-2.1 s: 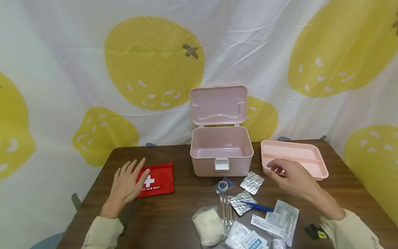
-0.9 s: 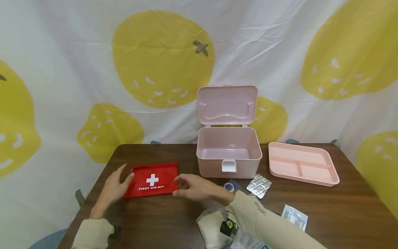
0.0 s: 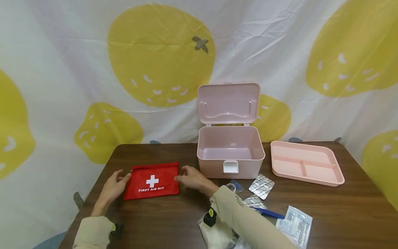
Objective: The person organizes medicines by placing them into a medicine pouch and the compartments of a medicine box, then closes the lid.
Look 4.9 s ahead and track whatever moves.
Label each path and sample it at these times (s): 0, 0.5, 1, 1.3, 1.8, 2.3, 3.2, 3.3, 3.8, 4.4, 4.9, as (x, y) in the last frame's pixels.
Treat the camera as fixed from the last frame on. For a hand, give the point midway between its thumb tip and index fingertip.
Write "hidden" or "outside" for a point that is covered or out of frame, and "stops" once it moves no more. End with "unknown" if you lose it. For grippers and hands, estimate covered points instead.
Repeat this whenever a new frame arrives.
red first aid pouch: (152, 181) (153, 182) (152, 185) (154, 186) (158, 190) (167, 189) (181, 190) (181, 189) (182, 190) (180, 190) (178, 191)
left hand: (132, 169) (136, 170) (138, 174) (139, 175) (144, 178) (151, 175) (167, 175) (168, 176) (171, 181) (174, 187) (175, 187)
right hand: (181, 171) (181, 170) (181, 176) (182, 174) (185, 180) (195, 180) (209, 180) (210, 179) (208, 174) (186, 190) (185, 196)

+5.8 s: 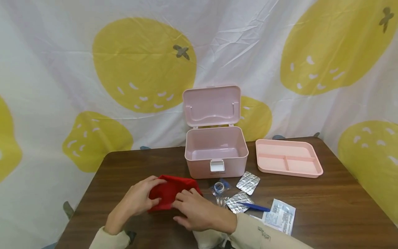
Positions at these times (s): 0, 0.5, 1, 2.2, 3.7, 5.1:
large white dressing packet: (282, 217) (282, 217) (282, 217) (282, 219) (282, 201) (231, 167)
right hand: (177, 208) (193, 193) (221, 184) (279, 198) (277, 182) (241, 164)

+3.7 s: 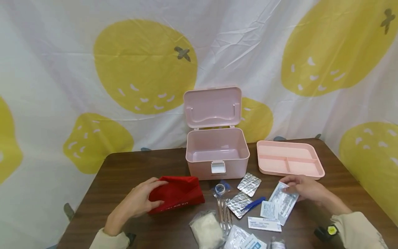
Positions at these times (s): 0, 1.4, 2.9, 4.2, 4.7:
large white dressing packet: (283, 203) (232, 169) (170, 187) (170, 197) (175, 197)
right hand: (279, 184) (241, 166) (185, 179) (182, 189) (187, 187)

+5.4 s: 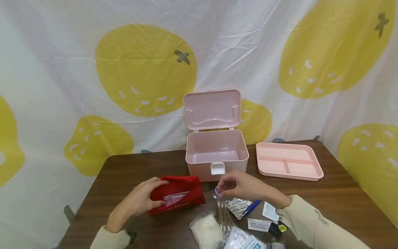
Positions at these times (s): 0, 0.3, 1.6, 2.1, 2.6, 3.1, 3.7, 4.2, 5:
wrapped white bandage roll: (277, 246) (277, 246) (274, 246) (264, 235) (263, 226) (262, 222) (259, 209) (253, 200) (213, 189)
right hand: (220, 192) (244, 206) (272, 241) (263, 225) (262, 217) (259, 215) (258, 201) (252, 193) (215, 185)

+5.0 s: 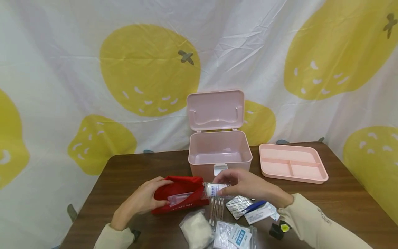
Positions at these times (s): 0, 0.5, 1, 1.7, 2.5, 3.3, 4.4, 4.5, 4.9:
red first aid pouch: (180, 194) (180, 196) (180, 198) (173, 200) (171, 194) (172, 193) (180, 195) stops
wrapped white bandage roll: (216, 190) (189, 182) (180, 184) (175, 191) (175, 196) (176, 197) stops
right hand: (217, 186) (191, 178) (183, 181) (179, 187) (180, 191) (180, 192) (213, 184) (218, 184) (233, 185)

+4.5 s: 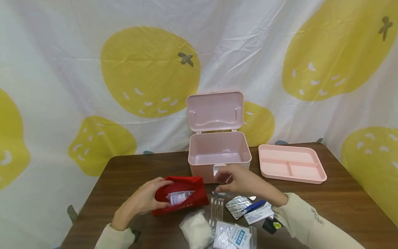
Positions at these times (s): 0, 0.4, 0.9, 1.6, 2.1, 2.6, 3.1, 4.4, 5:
small square wipe sachet: (275, 209) (275, 209) (275, 209) (275, 209) (275, 213) (275, 214) (275, 213) (277, 199) (274, 190)
right hand: (217, 184) (232, 185) (246, 185) (262, 192) (270, 201) (270, 204) (272, 204) (274, 193) (272, 184)

